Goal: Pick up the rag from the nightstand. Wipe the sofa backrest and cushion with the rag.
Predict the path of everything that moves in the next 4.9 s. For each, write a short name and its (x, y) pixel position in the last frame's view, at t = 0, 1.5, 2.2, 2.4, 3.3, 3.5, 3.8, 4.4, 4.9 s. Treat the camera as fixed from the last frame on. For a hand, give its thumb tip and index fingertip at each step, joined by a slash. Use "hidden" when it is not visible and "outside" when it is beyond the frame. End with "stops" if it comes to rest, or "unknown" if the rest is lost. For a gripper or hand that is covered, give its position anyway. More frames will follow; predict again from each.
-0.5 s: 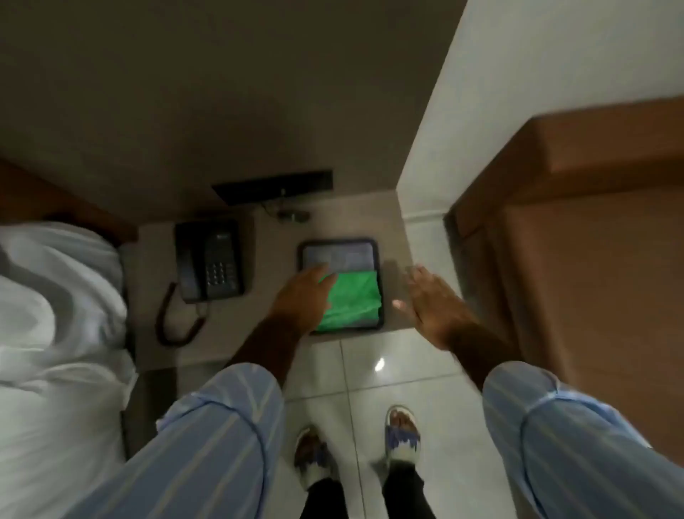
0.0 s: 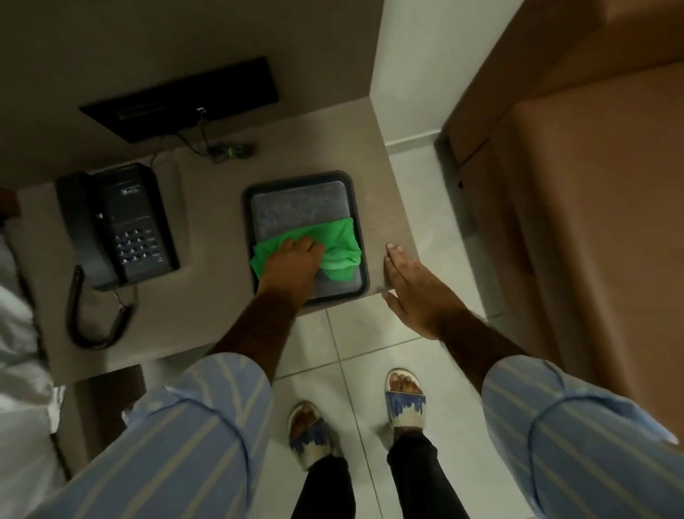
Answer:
green cloth rag: (312, 249) hidden outside outside outside outside outside outside outside

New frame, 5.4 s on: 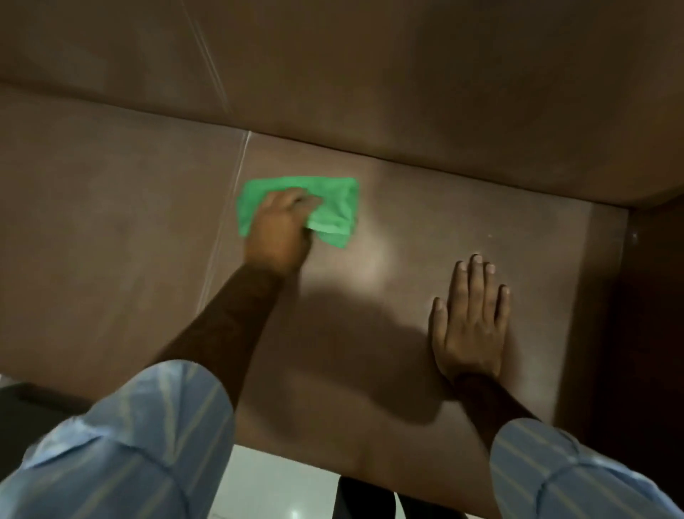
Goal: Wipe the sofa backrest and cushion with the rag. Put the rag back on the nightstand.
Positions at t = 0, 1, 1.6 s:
green cloth rag: (301, 208) outside outside
left hand: (299, 233)/(316, 205) outside outside
right hand: (442, 302)/(470, 266) outside outside

